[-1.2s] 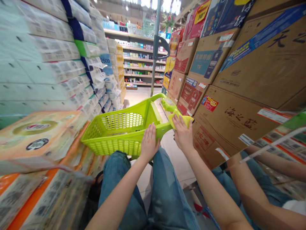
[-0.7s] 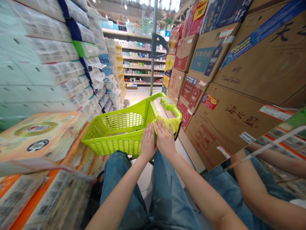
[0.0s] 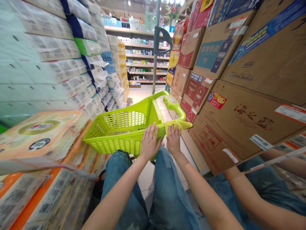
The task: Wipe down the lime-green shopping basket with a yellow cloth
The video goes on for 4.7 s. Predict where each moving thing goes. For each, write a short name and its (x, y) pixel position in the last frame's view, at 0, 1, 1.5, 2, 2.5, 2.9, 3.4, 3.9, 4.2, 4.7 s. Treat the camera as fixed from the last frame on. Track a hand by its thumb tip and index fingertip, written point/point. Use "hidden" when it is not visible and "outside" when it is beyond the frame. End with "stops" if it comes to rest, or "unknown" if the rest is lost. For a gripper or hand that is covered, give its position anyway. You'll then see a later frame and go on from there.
yellow cloth: (178, 126) (186, 121) (183, 122) (181, 122) (178, 124) (170, 127) (169, 128) (169, 128) (184, 119) (186, 118)
right hand: (168, 137)/(166, 127) (178, 131)/(179, 120) (176, 132)/(174, 121) (175, 132)/(173, 121) (175, 135)/(170, 125) (167, 138)/(161, 129) (168, 139)/(161, 131) (166, 139)/(160, 129) (179, 130)/(179, 118) (181, 130)/(183, 117)

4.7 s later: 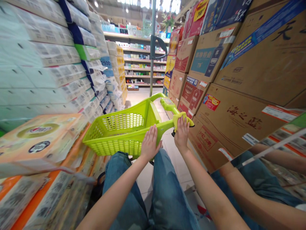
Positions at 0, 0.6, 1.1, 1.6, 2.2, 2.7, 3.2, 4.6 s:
yellow cloth: (182, 119) (178, 122) (184, 118) (181, 120) (177, 125) stops
right hand: (178, 130)/(179, 118) (174, 133)/(172, 122) (180, 129)/(181, 118) (178, 130)/(177, 120) (174, 134)/(171, 124) (173, 134)/(170, 124) (174, 133)/(170, 125) (169, 134)/(167, 124)

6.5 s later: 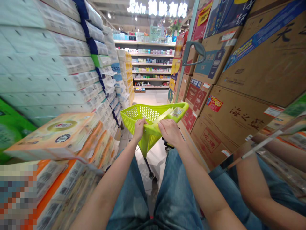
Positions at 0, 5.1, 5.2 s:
yellow cloth: (157, 126) (125, 134) (124, 134)
left hand: (144, 117)/(147, 124) (112, 139)/(112, 123) (117, 130)/(120, 120)
right hand: (159, 123)/(160, 129) (126, 144)/(129, 129) (121, 145)/(126, 126)

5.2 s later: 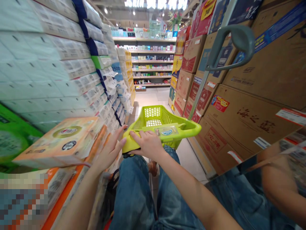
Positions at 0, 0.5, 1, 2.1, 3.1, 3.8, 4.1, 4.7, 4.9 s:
lime-green shopping basket cart: (158, 126) (158, 128) (157, 133) (152, 141) (154, 133) stops
yellow cloth: (131, 141) (134, 141) (146, 142) (161, 138) (142, 146) (142, 146) (159, 137) stops
left hand: (125, 140)/(127, 127) (128, 137)/(132, 129) (133, 146)/(134, 132) (135, 155)/(132, 141) stops
right hand: (129, 153)/(132, 133) (128, 149)/(129, 136) (153, 147)/(146, 139) (165, 147)/(162, 132) (147, 153)/(139, 143) (145, 155)/(138, 142) (162, 149)/(159, 133) (165, 149)/(160, 134) (161, 148)/(157, 133)

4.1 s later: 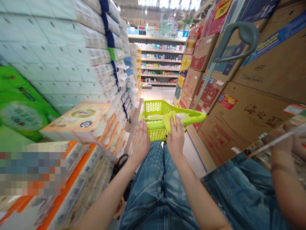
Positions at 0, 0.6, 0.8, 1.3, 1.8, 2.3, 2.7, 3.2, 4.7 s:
yellow cloth: (170, 121) (170, 121) (168, 121) (164, 124) (149, 126) (169, 122) (155, 126) (150, 126) (160, 124)
right hand: (172, 132)/(170, 117) (174, 132)/(171, 117) (170, 131)/(168, 117) (169, 132)/(164, 120) (149, 135)/(147, 124) (171, 131)/(170, 117) (158, 134)/(152, 123) (153, 133)/(150, 121) (161, 132)/(158, 120)

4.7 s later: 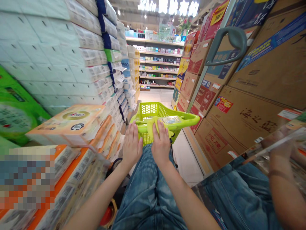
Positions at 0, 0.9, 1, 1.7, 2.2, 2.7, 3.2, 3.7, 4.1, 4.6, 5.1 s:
yellow cloth: (154, 127) (154, 128) (143, 129) (157, 127) (160, 127) (142, 129) (160, 126) (155, 129) (144, 129) (164, 127) (143, 130)
right hand: (156, 136)/(153, 123) (154, 136)/(151, 124) (144, 137)/(141, 126) (158, 135)/(156, 122) (165, 136)/(159, 123) (143, 138)/(139, 127) (162, 135)/(159, 121) (161, 138)/(154, 126) (145, 138)/(144, 125) (168, 137)/(164, 123) (145, 139)/(141, 127)

